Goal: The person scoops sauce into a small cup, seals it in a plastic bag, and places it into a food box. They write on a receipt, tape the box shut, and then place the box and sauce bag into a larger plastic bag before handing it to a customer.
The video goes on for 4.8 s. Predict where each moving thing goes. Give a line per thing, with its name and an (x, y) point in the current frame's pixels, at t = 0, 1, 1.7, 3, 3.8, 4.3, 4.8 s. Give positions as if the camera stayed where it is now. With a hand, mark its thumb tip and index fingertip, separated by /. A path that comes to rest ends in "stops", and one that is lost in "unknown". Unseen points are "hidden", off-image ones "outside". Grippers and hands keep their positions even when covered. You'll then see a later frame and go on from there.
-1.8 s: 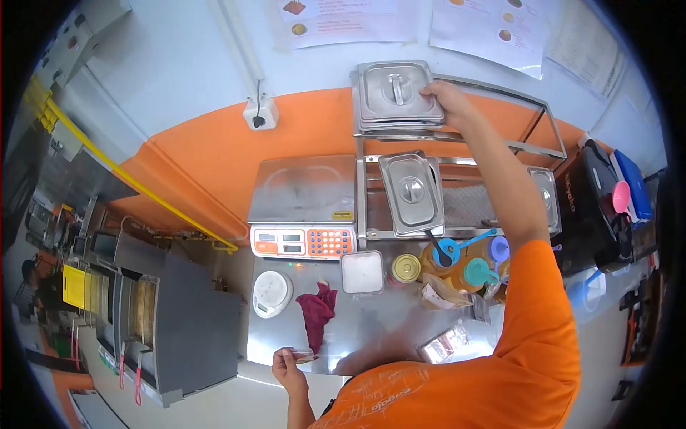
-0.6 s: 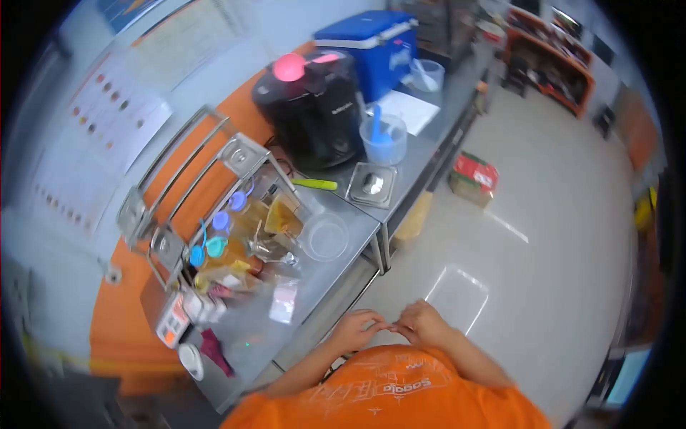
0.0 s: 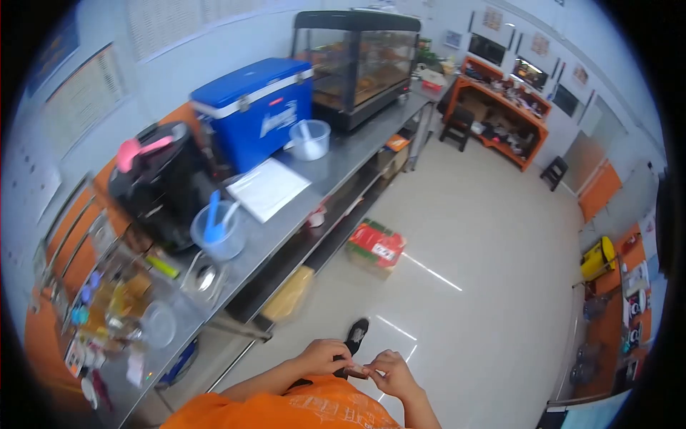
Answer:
small plastic sauce bag: (357, 371) (508, 154) (493, 118) (437, 88) stops
white paper receipt: hidden hidden hidden (450, 63) (438, 80) stops
left hand: (349, 362)/(348, 359) (387, 204)/(385, 206) (443, 113)/(441, 116) (449, 65)/(442, 63) (441, 84)/(434, 81) stops
right hand: (367, 369)/(370, 368) (510, 148)/(513, 153) (494, 110)/(493, 112) (439, 80)/(437, 79) (442, 72)/(439, 73) (439, 81)/(438, 80) (438, 83)/(438, 82)

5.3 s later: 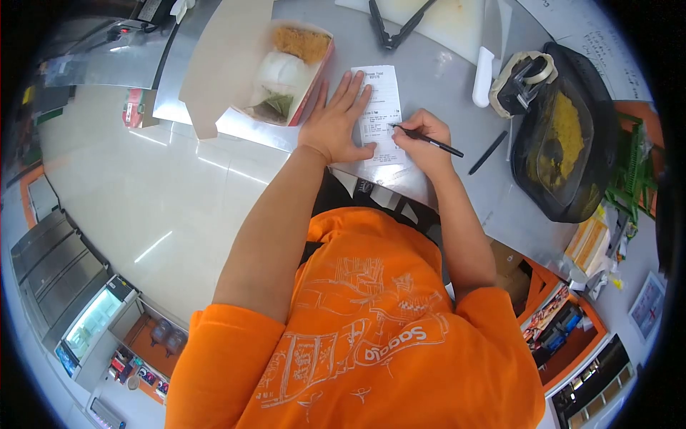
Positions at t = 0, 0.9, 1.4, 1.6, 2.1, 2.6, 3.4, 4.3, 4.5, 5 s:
red and white food box: (288, 74) (288, 74) (288, 74) (288, 74) (288, 74) (288, 74) (235, 77) (247, 77) (246, 77) (252, 87)
black pen: (428, 140) (431, 145) (428, 147) (429, 147) (428, 149) (395, 98) (391, 106) stops
right hand: (396, 130)/(406, 129) (398, 129)/(408, 130) (397, 132)/(408, 131) (397, 136)/(409, 135) (399, 138)/(412, 138) (394, 118)/(400, 94) (324, 12)/outside (275, 50)/(295, 54) (272, 57)/(300, 64) (284, 84)/(296, 106)

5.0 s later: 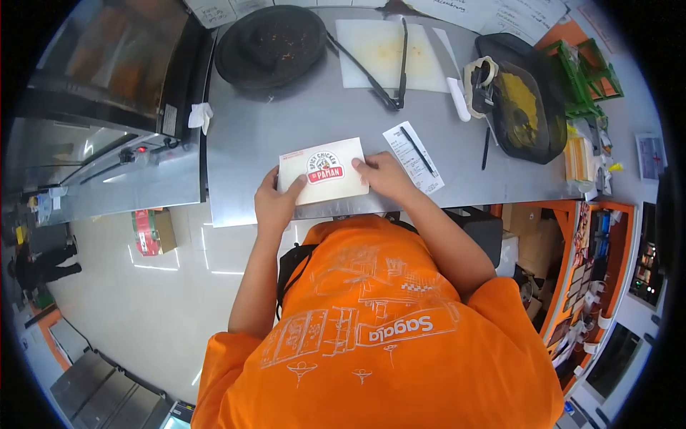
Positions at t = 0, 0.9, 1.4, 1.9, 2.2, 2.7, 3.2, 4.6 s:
left hand: (302, 174)/(281, 165) (286, 165)/(269, 156) (540, 217)/(554, 192) (515, 208)/(533, 171) (512, 206)/(530, 169) (542, 212)/(545, 190) (371, 203)/(382, 139) unknown
right hand: (353, 162)/(362, 176) (418, 180)/(414, 163) (588, 272)/(590, 271) (594, 264)/(597, 261) (597, 260)/(600, 258) (584, 263)/(587, 263) (491, 211)/(493, 199) unknown

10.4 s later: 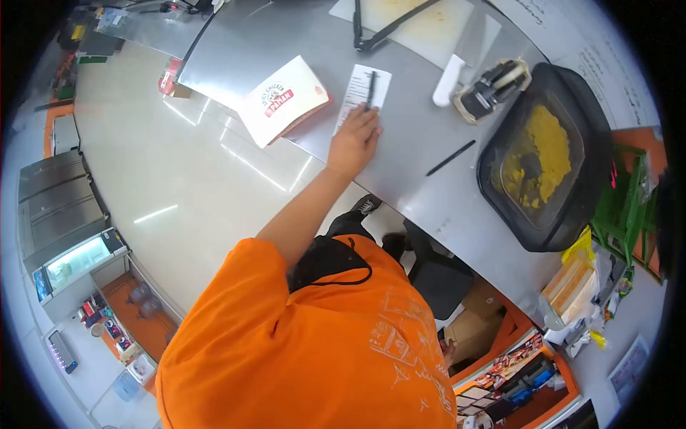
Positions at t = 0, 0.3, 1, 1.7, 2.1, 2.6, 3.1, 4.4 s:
red and white food box: (284, 101) (284, 101) (284, 101) (275, 85) (280, 80) (282, 76) (288, 79) (301, 67)
black pen: (371, 90) (375, 94) (361, 92) (348, 89) stops
left hand: (379, 129)/(378, 115) (377, 128)/(377, 117) (356, 150)/(355, 132) (257, 116)/(276, 68) (247, 92)/(270, 65) (248, 93)/(268, 87) (265, 100)/(288, 71) (295, 89)/(298, 56)
right hand: (454, 339)/(450, 336) (443, 338)/(439, 336) (358, 177)/(360, 165) (280, 111)/(282, 78) (269, 108)/(278, 67) (282, 107)/(274, 81) (316, 88)/(324, 67) (469, 113)/(470, 121)

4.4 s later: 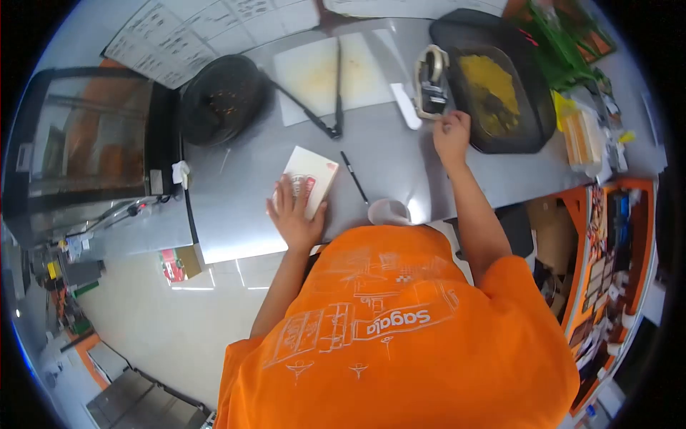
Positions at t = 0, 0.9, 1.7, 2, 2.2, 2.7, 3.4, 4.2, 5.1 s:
white paper receipt: (389, 212) hidden (395, 216) (392, 219) (397, 226) (416, 174) (415, 164) (415, 164) hidden
black pen: (451, 153) (451, 153) (451, 153) (451, 153) (451, 153) (452, 151) (425, 162) (425, 162) hidden
left hand: (322, 201)/(303, 177) (322, 198)/(318, 188) (365, 219)/(361, 202) (394, 228)/(392, 193) (394, 220)/(393, 190) (414, 219)/(420, 205) (424, 219)/(419, 202) (513, 160)/(516, 145) (534, 137)/(535, 127)
right hand: (436, 116)/(440, 120) (324, 186)/(320, 166) (405, 216)/(407, 205) (402, 217)/(404, 208) (403, 216)/(409, 204) (458, 169)/(460, 160) (490, 178)/(495, 167) (596, 144)/(595, 144) (617, 126)/(616, 126)

